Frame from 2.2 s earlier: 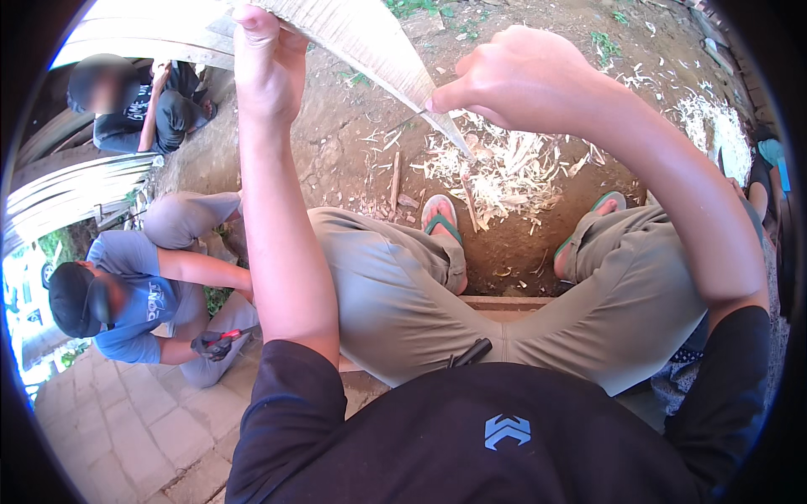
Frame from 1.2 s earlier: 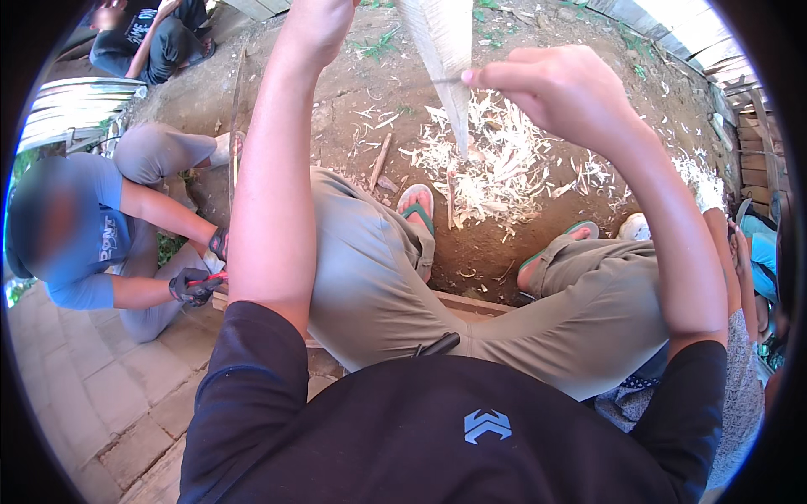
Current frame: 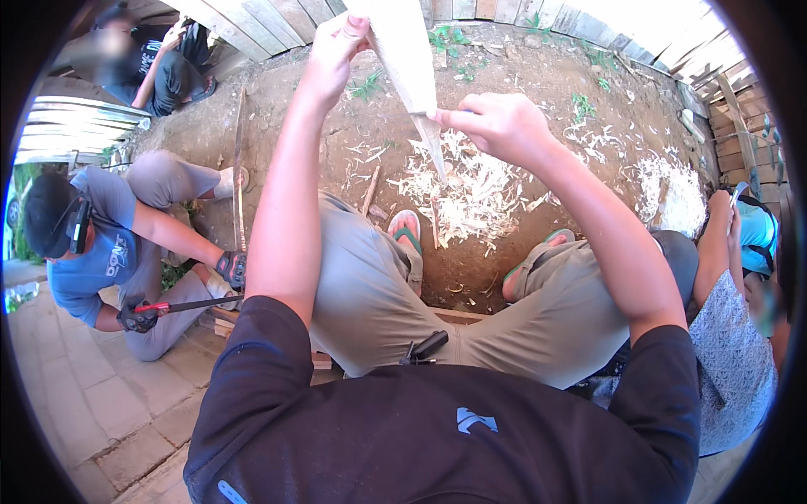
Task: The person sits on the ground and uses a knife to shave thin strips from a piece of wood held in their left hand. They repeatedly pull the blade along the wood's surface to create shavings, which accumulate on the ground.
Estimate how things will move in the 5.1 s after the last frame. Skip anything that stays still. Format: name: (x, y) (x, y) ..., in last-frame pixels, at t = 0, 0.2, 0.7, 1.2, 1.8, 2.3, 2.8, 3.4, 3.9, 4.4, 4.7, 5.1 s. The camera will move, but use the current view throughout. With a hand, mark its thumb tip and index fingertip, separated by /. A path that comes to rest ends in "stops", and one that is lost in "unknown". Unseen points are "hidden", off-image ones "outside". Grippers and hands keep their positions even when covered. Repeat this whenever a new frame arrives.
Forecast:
long tapered wooden plank: (403, 53) (403, 50) (398, 46) (396, 43) (395, 46) (390, 40) (390, 39) (394, 48) (386, 18) (403, 17) (400, 8) (394, 9)
dark-bladed knife: (424, 113) (424, 108) (416, 104) (412, 91) (411, 97) (407, 87) (418, 117) (416, 113) (474, 137) (439, 106) (426, 97) (426, 92)
left hand: (348, 17)/(383, 15) (346, 8)/(386, 3) (343, 9)/outside (349, 12)/outside (351, 12)/(382, 3) (358, 11)/(385, 6) (361, 13)/outside (361, 14)/(384, 4) (370, 17)/(385, 10) (389, 13)/(401, 10) (394, 16)/(407, 9) (379, 10)/(399, 8)
right hand: (467, 125)/(434, 121) (461, 117)/(434, 113) (452, 118)/(427, 109) (451, 108)/(428, 97) (446, 108)/(422, 100) (444, 108)/(426, 96) (449, 118)/(428, 110) (457, 125)/(434, 118) (492, 131)/(480, 130) (481, 114)/(462, 106) (477, 105)/(446, 97) (479, 102)/(449, 95)

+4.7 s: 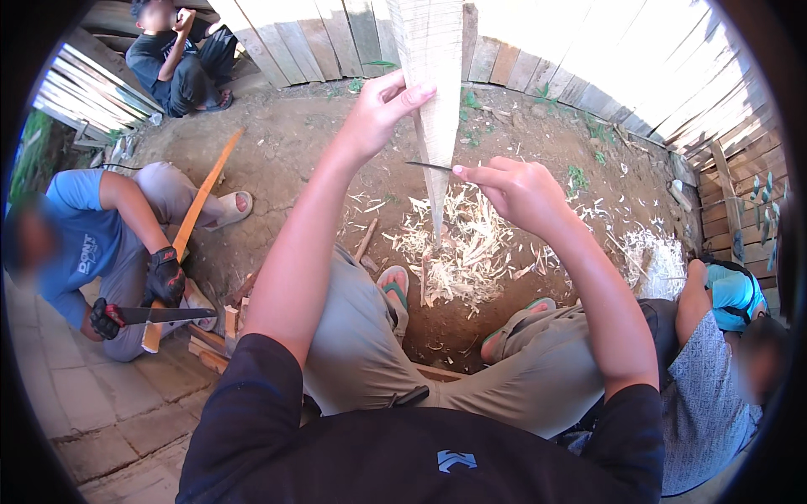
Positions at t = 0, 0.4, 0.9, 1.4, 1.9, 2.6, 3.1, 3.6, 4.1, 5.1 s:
long tapered wooden plank: (436, 78) (430, 77) (446, 77) (442, 83) (427, 98) (421, 113) (406, 124) (413, 135) stops
dark-bladed knife: (441, 168) (443, 163) (444, 199) (444, 188) (445, 203) (480, 202) (474, 201) (432, 179) (430, 164) (431, 164)
left hand: (431, 87)/(440, 79) (417, 77)/(433, 75) (442, 88)/(446, 78) (437, 89)/(444, 79) (421, 81)/(429, 70) (422, 86)/(419, 62) (420, 85)/(415, 76) (413, 89)/(406, 79) (418, 94)/(411, 84) (439, 90)/(427, 87)
right hand: (487, 182)/(460, 171) (489, 179)/(463, 170) (480, 203)/(459, 201) (483, 195)/(461, 187) (479, 206)/(466, 204) (500, 206)/(491, 198) (498, 205)/(491, 198) (468, 182)/(452, 175) (466, 177)/(446, 172) (468, 173)/(448, 169)

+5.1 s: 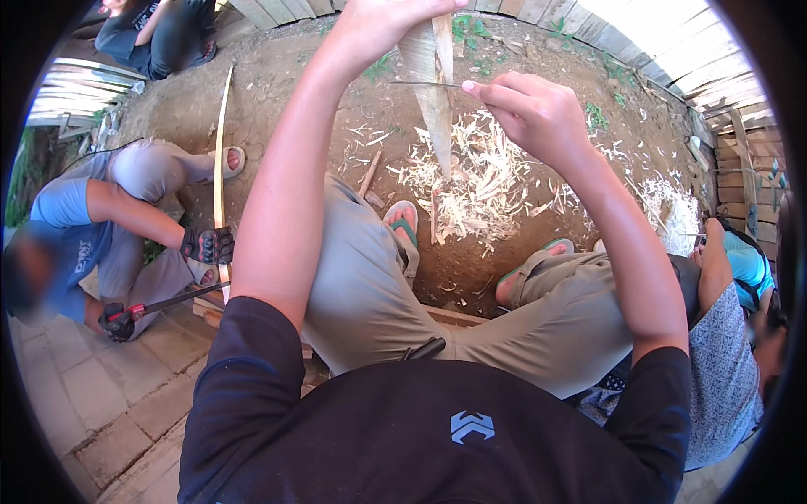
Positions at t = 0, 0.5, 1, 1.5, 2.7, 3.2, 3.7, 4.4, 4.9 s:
dark-bladed knife: (444, 84) (444, 79) (440, 81) (440, 101) (439, 86) (437, 87) (442, 74) (436, 107) (432, 83)
left hand: outside outside outside outside/(432, 1) outside outside/(432, 1) outside (447, 7)/(443, 7) (429, 3)/(429, 4)
right hand: (489, 96)/(466, 90) (494, 96)/(467, 88) (487, 98)/(464, 90) (481, 104)/(462, 98) (481, 99)/(463, 93) (478, 99)/(466, 94) (482, 89)/(472, 84) (479, 113)/(461, 109) (479, 106)/(456, 97)

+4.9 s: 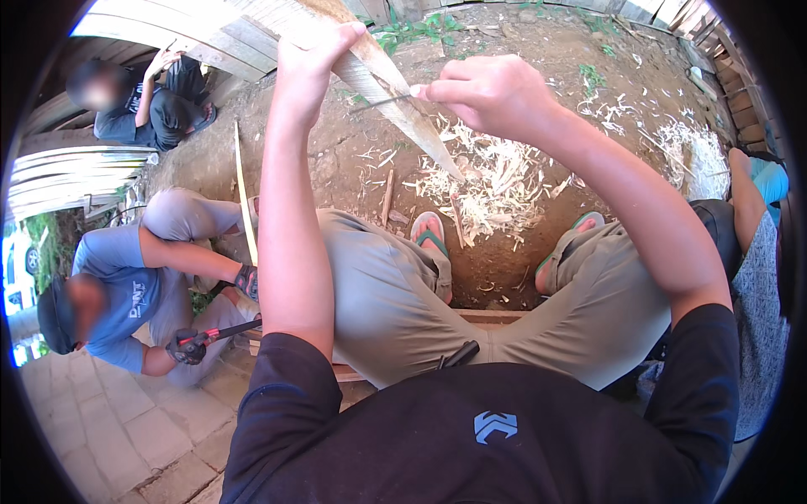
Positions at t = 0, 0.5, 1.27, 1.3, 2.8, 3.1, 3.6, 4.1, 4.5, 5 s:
long tapered wooden plank: (371, 71) (369, 73) (373, 71) (373, 71) (375, 62) (360, 57) (357, 55) (358, 53) (355, 51) (344, 63)
dark-bladed knife: (397, 98) (398, 104) (411, 124) (405, 118) (433, 97) (439, 80) (430, 68) (429, 70) (428, 69) (432, 76)
left hand: (356, 28)/(360, 27) (356, 30)/(350, 25) (353, 29)/(350, 28) (352, 30)/(349, 28) (350, 14)/outside (305, 0)/outside (279, 5)/outside (283, 3)/outside (283, 5)/outside (272, 19)/(280, 3)
right hand: (451, 105)/(423, 103) (446, 109)/(423, 106) (454, 113)/(429, 118) (450, 112)/(422, 115) (478, 93)/(456, 90) (484, 78)/(460, 73) (478, 72)/(454, 63) stops

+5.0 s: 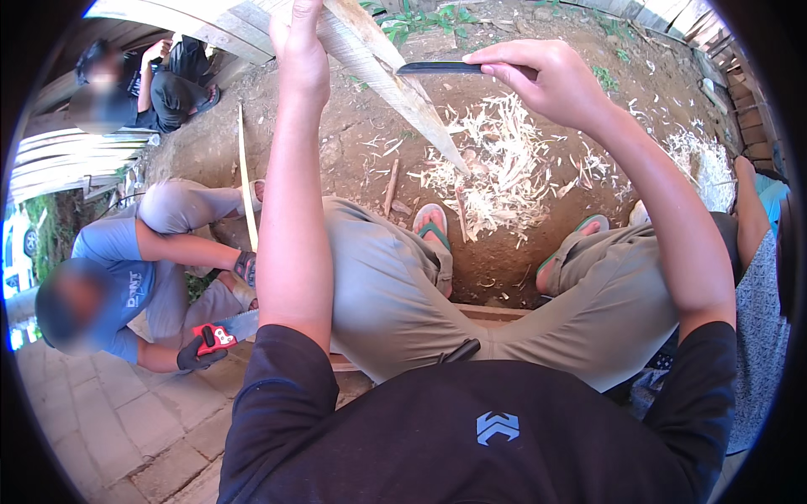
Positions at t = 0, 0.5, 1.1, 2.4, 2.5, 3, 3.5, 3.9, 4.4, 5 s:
long tapered wooden plank: (361, 48) (340, 43) (345, 42) (331, 40) (330, 40) (340, 41) (358, 40) stops
dark-bladed knife: (451, 68) (445, 86) (414, 99) (410, 103) (410, 101) (417, 100) (428, 95) (412, 102) (426, 101) (423, 107)
left hand: outside (263, 2)/outside (265, 6)/(272, 11) (254, 14)/(257, 4) (253, 14)/(254, 1) (247, 9)/outside (264, 1)/outside outside outside (293, 9)/outside
right hand: (495, 70)/(476, 58) (460, 112)/(452, 102) (427, 133)/(428, 123) (434, 146)/(429, 129) (435, 145)/(428, 127) (445, 121)/(435, 105) (464, 107)/(451, 92) (460, 109)/(440, 102) (478, 100)/(454, 99) (475, 106)/(453, 105)

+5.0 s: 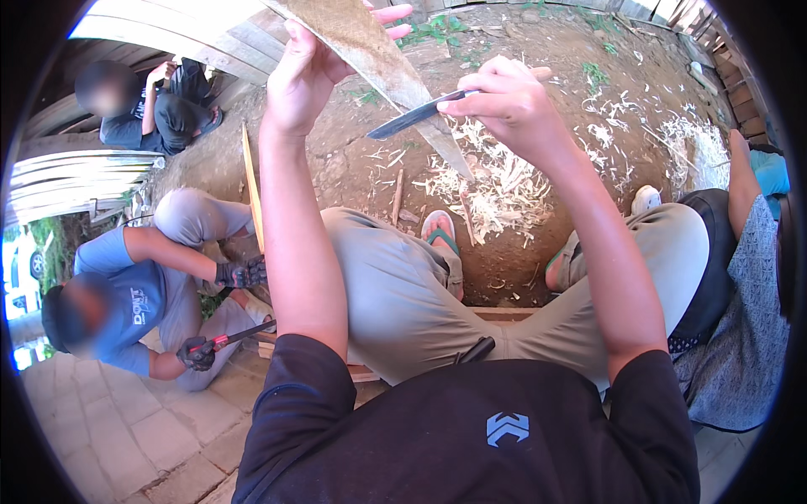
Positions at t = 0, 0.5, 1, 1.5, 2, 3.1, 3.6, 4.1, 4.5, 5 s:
dark-bladed knife: (422, 112) (424, 114) (431, 115) (433, 119) (431, 121) (412, 130) (429, 119) (434, 114) stops
left hand: (299, 25)/outside (300, 27)/(367, 6) (301, 34)/(370, 8) (302, 41)/(372, 13) (306, 41)/(375, 15) (312, 40)/(385, 12) (312, 37)/(380, 6) (314, 32)/(353, 32) (319, 34)/(345, 46) (318, 37)/(340, 52)
right hand: (471, 108)/(450, 108) (474, 107)/(453, 106) (466, 107)/(456, 105) (465, 110)/(465, 109) (468, 109)/(459, 110) (454, 119)/(448, 118) (466, 110)/(460, 110) (468, 105)/(465, 107) stops

